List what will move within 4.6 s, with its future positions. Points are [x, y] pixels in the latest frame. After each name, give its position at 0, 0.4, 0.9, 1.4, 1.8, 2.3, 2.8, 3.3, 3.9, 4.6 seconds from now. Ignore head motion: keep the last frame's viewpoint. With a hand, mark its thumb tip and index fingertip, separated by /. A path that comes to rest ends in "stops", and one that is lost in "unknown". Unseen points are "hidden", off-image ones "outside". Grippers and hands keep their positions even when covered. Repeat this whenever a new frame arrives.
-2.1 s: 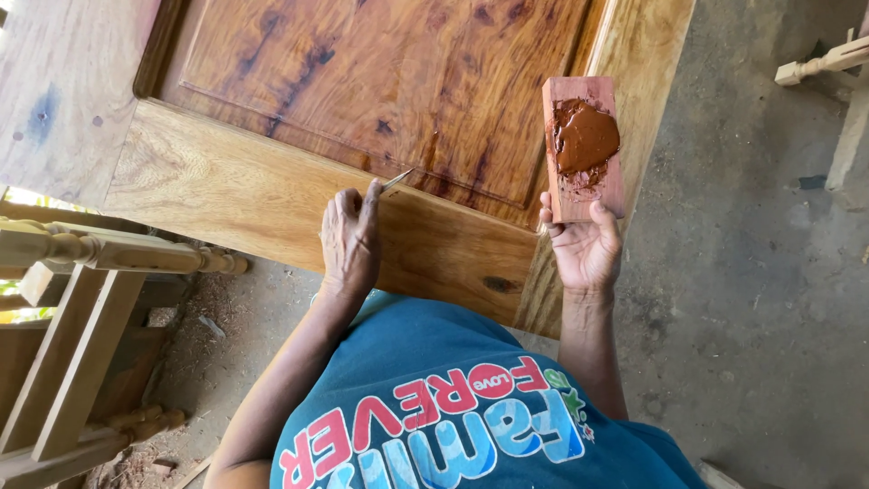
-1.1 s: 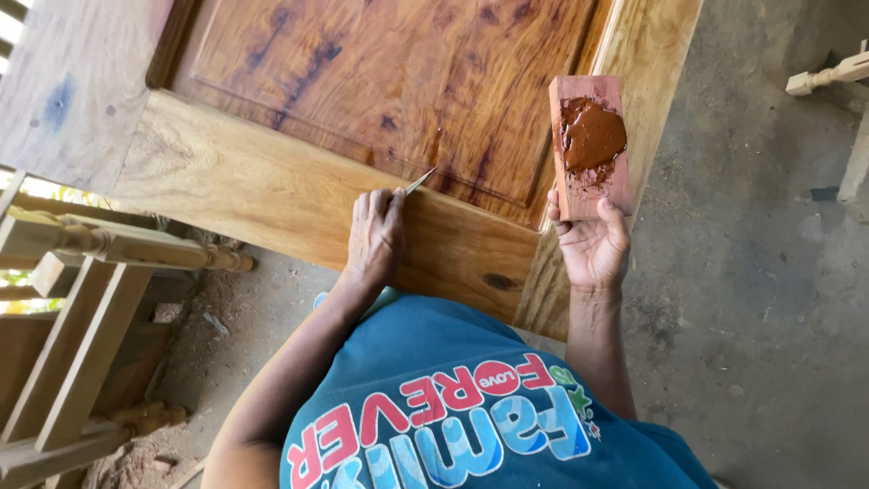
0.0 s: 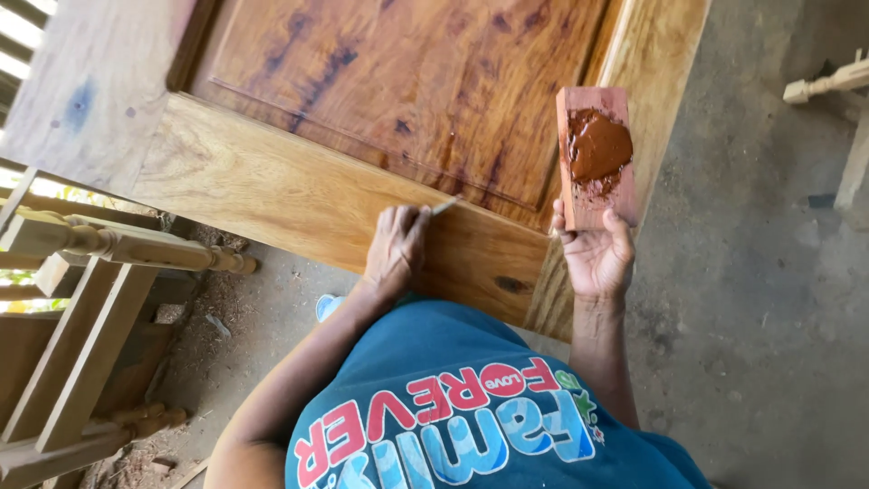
wooden block with brown filler paste: [596, 158] [593, 145] [524, 96] [386, 92] [349, 95] [402, 132] [476, 233] [541, 249] [611, 196] [631, 210]
thin wooden applicator stick: [433, 212] [336, 250] [202, 243] [55, 190] [4, 161] [8, 72] [197, 133] [313, 119] [447, 98] [448, 106]
left hand: [423, 225]/[433, 207] [326, 263]/[332, 251] [185, 255]/[198, 242] [38, 201]/[52, 188] outside/[4, 167] outside/[4, 79] [173, 147]/[194, 139] [302, 119]/[314, 111] [445, 119]/[443, 106] [443, 130]/[438, 113]
right hand: [613, 210]/[601, 188] [609, 204]/[597, 181] [528, 177]/[526, 148] [385, 172]/[393, 127] [349, 171]/[353, 130] [388, 207]/[392, 167] [435, 299]/[458, 261] [515, 319]/[524, 292] [604, 257]/[608, 228] [626, 270]/[628, 238]

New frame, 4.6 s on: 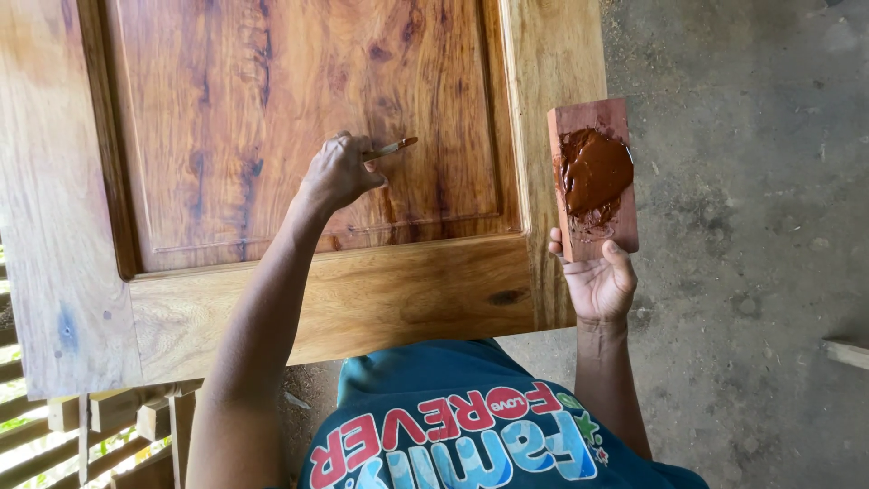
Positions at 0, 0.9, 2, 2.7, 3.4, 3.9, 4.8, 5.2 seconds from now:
wooden block with brown filler paste: [593, 178] [594, 168] [591, 197] [588, 199] [587, 200] [577, 199] [560, 195] [552, 195]
thin wooden applicator stick: [377, 152] [285, 225] [373, 183] [352, 181] [351, 179] [351, 177] [350, 195] [351, 213]
left hand: [384, 177]/[372, 163] [301, 235]/[288, 217] [392, 193]/[383, 191] [378, 185]/[360, 194] [376, 190]/[361, 196] [369, 185]/[360, 180] [355, 194]/[350, 195] [361, 211]/[355, 210]
right hand: [612, 243]/[603, 205] [616, 233]/[604, 195] [608, 265]/[599, 228] [600, 272]/[592, 224] [598, 272]/[591, 224] [599, 267]/[590, 227] [585, 259]/[574, 224] [578, 260]/[568, 226]

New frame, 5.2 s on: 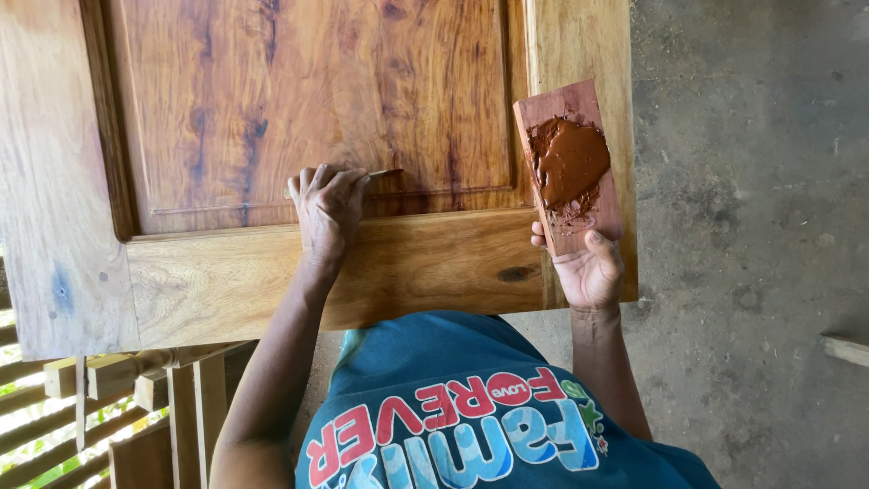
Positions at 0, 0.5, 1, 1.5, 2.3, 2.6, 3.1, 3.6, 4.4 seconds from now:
wooden block with brown filler paste: [569, 166] [576, 166] [574, 166] [549, 167] [543, 148] [502, 175] [553, 161] [560, 178] [561, 181]
thin wooden applicator stick: [358, 178] [348, 195] [345, 164] [375, 170] [402, 194] [438, 164] [368, 194] [325, 178] [334, 188]
left hand: [369, 176]/[363, 174] [364, 191]/[359, 190] [357, 163]/[352, 159] [377, 168]/[377, 157] [398, 200]/[399, 191] [428, 176]/[433, 163] [359, 201]/[368, 194] [349, 174]/[351, 172] [365, 188]/[360, 183]
right hand: [592, 234]/[583, 200] [599, 235]/[589, 201] [597, 235]/[589, 200] [571, 227]/[565, 198] [563, 227]/[556, 190] [536, 241]/[529, 206] [582, 233]/[572, 195] [586, 244]/[579, 208] [585, 249]/[577, 216]

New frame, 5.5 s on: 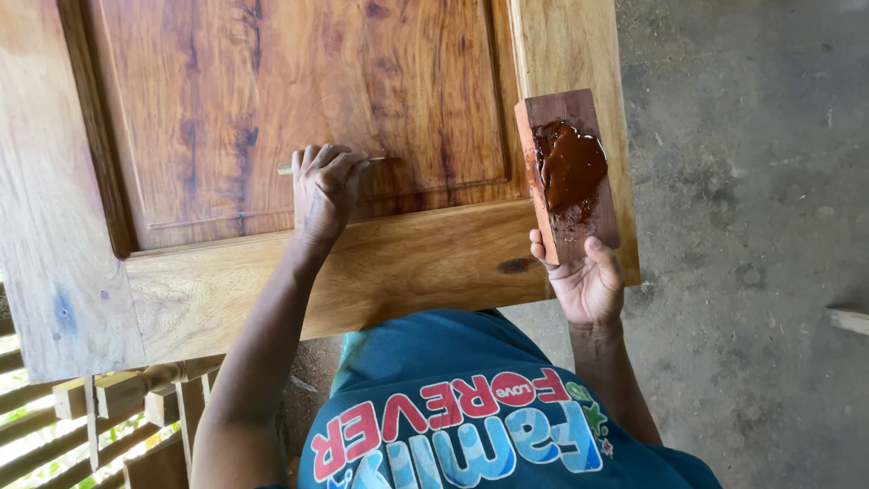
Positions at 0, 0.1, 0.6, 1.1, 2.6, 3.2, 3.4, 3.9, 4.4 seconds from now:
wooden block with brown filler paste: [568, 175] [567, 177] [565, 177] [565, 174] [582, 283] [585, 279] [591, 282] [593, 291] [613, 280]
thin wooden applicator stick: [337, 164] [338, 170] [338, 175] [352, 180] [411, 133] [435, 151] [429, 155] [298, 147] [282, 249]
left hand: [371, 164]/[365, 162] [372, 171]/[364, 169] [372, 181]/[367, 180] [381, 182]/[380, 181] [426, 149]/[407, 152] [433, 163]/[419, 161] [426, 169]/[424, 168] [340, 157]/[335, 161] [281, 267]/[282, 240]
right hand: [593, 242]/[582, 208] [591, 242]/[581, 208] [589, 246]/[581, 211] [592, 240]/[582, 208] [565, 358]/[576, 304] [572, 355]/[579, 299] [584, 353]/[590, 310] [579, 369]/[589, 313] [598, 357]/[607, 310]

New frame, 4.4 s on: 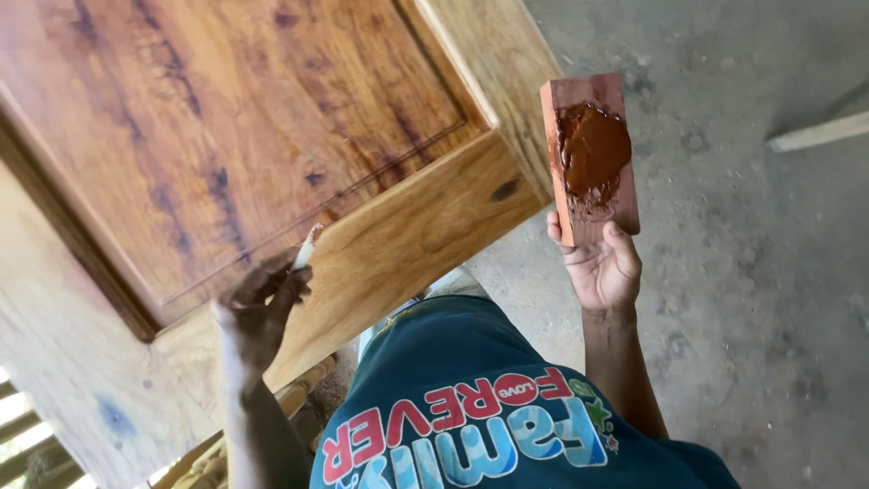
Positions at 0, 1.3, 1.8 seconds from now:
wooden block with brown filler paste: [591, 159] [801, 115] outside
thin wooden applicator stick: [300, 261] [742, 139] outside
left hand: [307, 277]/[296, 252] [725, 165]/[746, 131] outside
right hand: [610, 227]/[597, 188] [827, 165]/[794, 133] outside

